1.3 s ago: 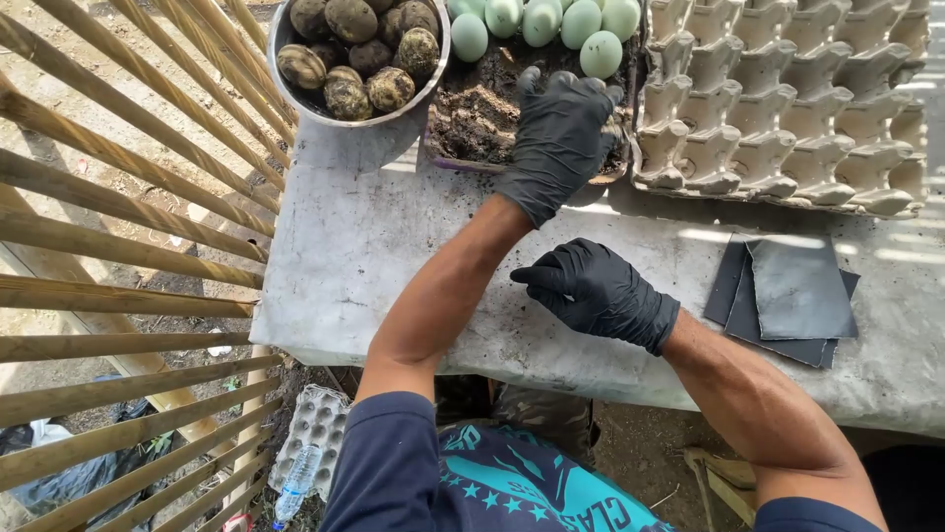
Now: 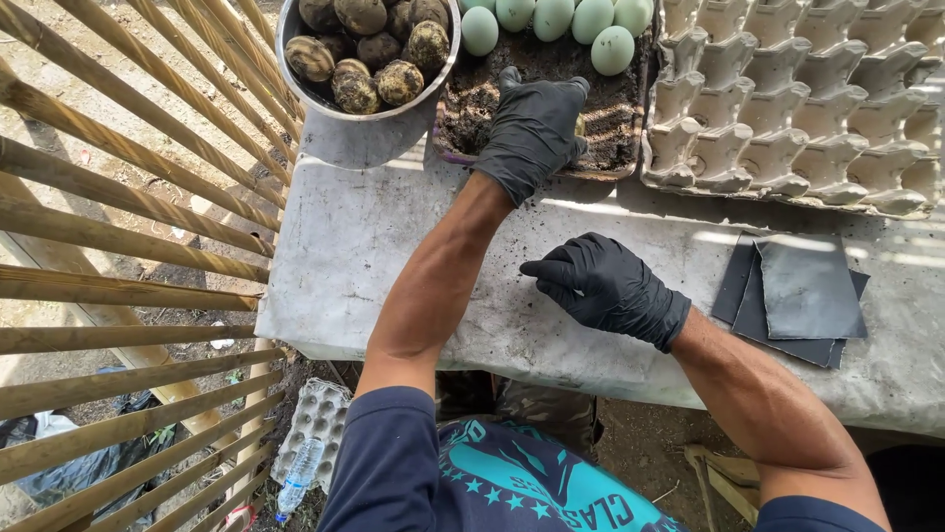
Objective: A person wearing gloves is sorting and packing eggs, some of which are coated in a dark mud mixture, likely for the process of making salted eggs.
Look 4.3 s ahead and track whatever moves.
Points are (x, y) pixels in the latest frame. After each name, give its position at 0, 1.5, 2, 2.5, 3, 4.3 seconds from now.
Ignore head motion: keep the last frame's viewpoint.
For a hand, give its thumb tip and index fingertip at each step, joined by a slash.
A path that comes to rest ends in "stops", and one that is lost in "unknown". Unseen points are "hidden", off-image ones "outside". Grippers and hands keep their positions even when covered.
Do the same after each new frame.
mud-coated egg: (579, 127) hidden (531, 128) (540, 131) (575, 89) (513, 97)
left hand: (576, 131)/(576, 73) (557, 112)/(571, 114) (496, 107)/(510, 115) (518, 112)/(516, 133) (557, 78)/(563, 72) (477, 44)/(476, 55)

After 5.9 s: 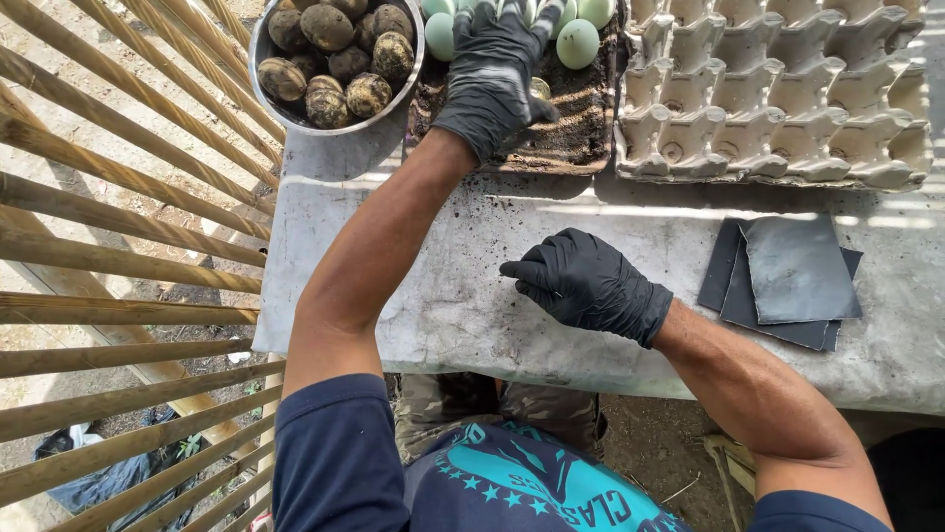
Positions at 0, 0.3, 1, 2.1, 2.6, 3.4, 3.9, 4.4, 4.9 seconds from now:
mud-coated egg: (537, 93) (522, 94) (533, 69) hidden (508, 132) (465, 126) (438, 123) (481, 120) (505, 123)
left hand: (533, 57)/(532, 21) (526, 62)/(501, 24) (526, 86)/(528, 93) (605, 111)/(576, 125) (563, 128)/(496, 120) (546, 136)/(485, 134) (422, 133)/(428, 102) (438, 116)/(445, 104) (502, 157)/(499, 124)

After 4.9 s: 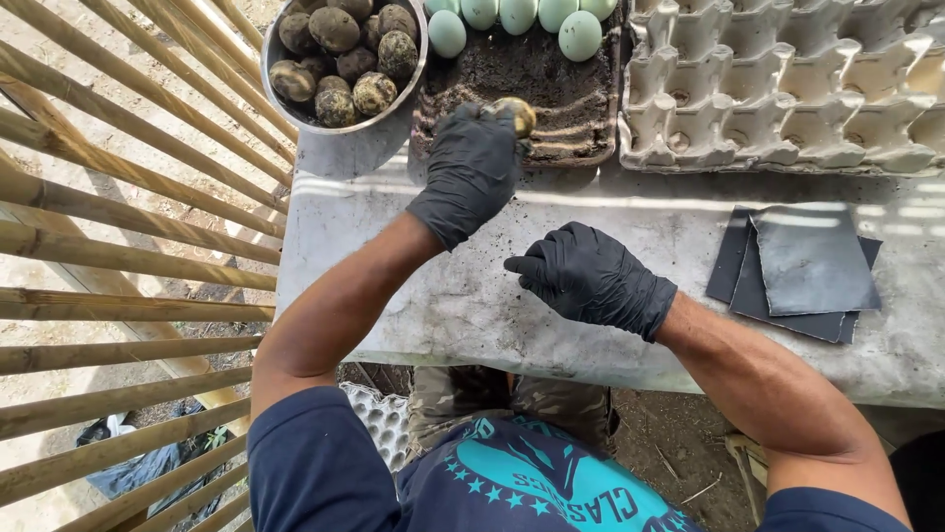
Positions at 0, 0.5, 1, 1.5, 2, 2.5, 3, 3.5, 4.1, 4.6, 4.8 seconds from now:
mud-coated egg: (512, 117) (523, 118) (535, 119) (535, 121) (535, 121) (535, 121) (535, 121) (527, 116) (518, 111) (524, 117) (526, 120)
left hand: (510, 151)/(506, 118) (578, 128)/(563, 143) (559, 223)/(566, 152) (468, 208)/(500, 133) (467, 135)/(465, 90) (495, 121)/(493, 90) (511, 140)/(498, 116) (554, 153)/(558, 127) (530, 126)/(531, 83) (551, 138)/(508, 115) (525, 113)/(507, 91)

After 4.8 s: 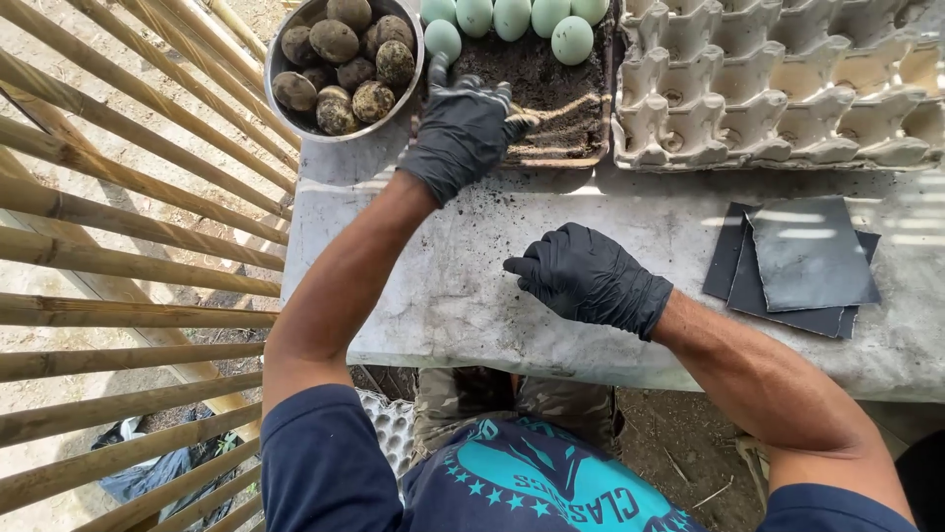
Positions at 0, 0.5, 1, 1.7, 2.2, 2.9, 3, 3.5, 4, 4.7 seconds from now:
mud-coated egg: (521, 122) (527, 127) hidden hidden (523, 100) (526, 92) (524, 92) (516, 93) (508, 95) hidden
left hand: (519, 116)/(501, 95) (515, 124)/(521, 125) (493, 76)/(514, 84) (492, 97)/(507, 93) (505, 106)/(514, 98) (503, 70)/(520, 68) (533, 93)/(543, 73) (547, 118)/(549, 112) (475, 61)/(492, 61) (533, 119)/(537, 98)

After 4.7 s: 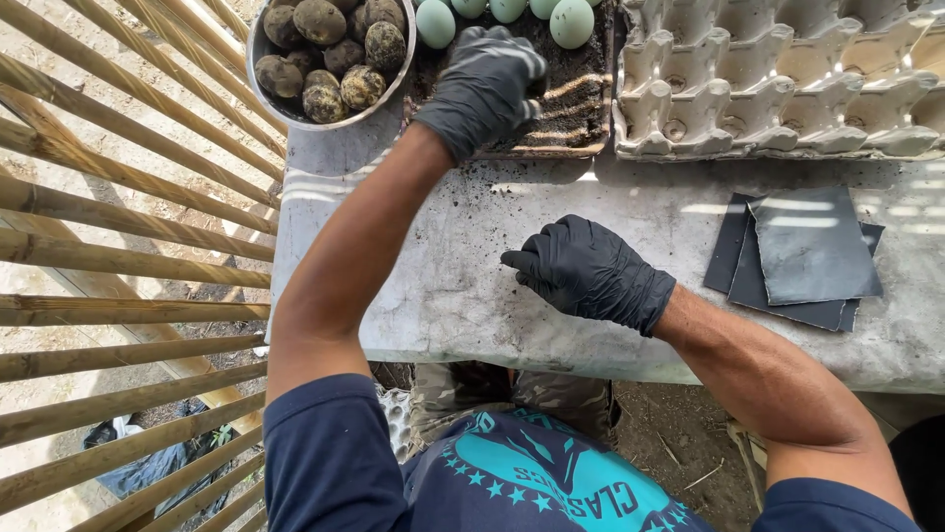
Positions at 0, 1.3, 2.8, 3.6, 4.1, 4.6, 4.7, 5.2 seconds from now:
mud-coated egg: hidden (494, 98) (507, 98) (488, 104) (467, 95) hidden hidden hidden
left hand: (532, 106)/(537, 84) (521, 100)/(465, 91) (555, 111)/(500, 134) (491, 102)/(444, 82) (485, 110)/(474, 63) (549, 91)/(519, 74) (539, 78)/(496, 74) (581, 82)/(577, 91)

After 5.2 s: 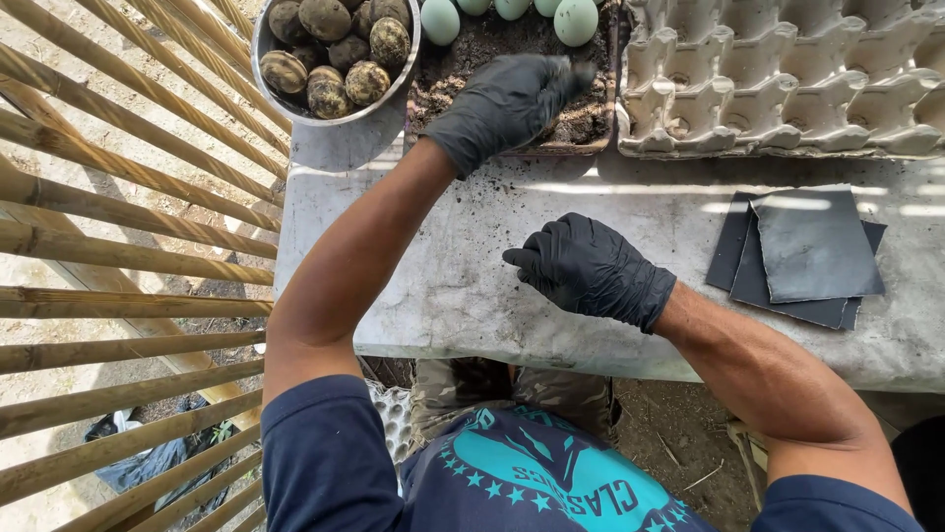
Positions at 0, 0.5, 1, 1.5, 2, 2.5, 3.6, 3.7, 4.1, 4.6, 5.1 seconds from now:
mud-coated egg: hidden (521, 98) (530, 69) (507, 80) (482, 92) hidden (290, 4) (297, 18) (325, 56) (336, 58) hidden
left hand: (586, 78)/(581, 88) (505, 54)/(508, 43) (536, 96)/(548, 85) (516, 74)/(537, 78) (485, 85)/(468, 55) (475, 86)/(490, 80) outside (316, 14)/(307, 2) (336, 47)/(340, 27) (339, 43)/(329, 10) (372, 24)/(357, 15)

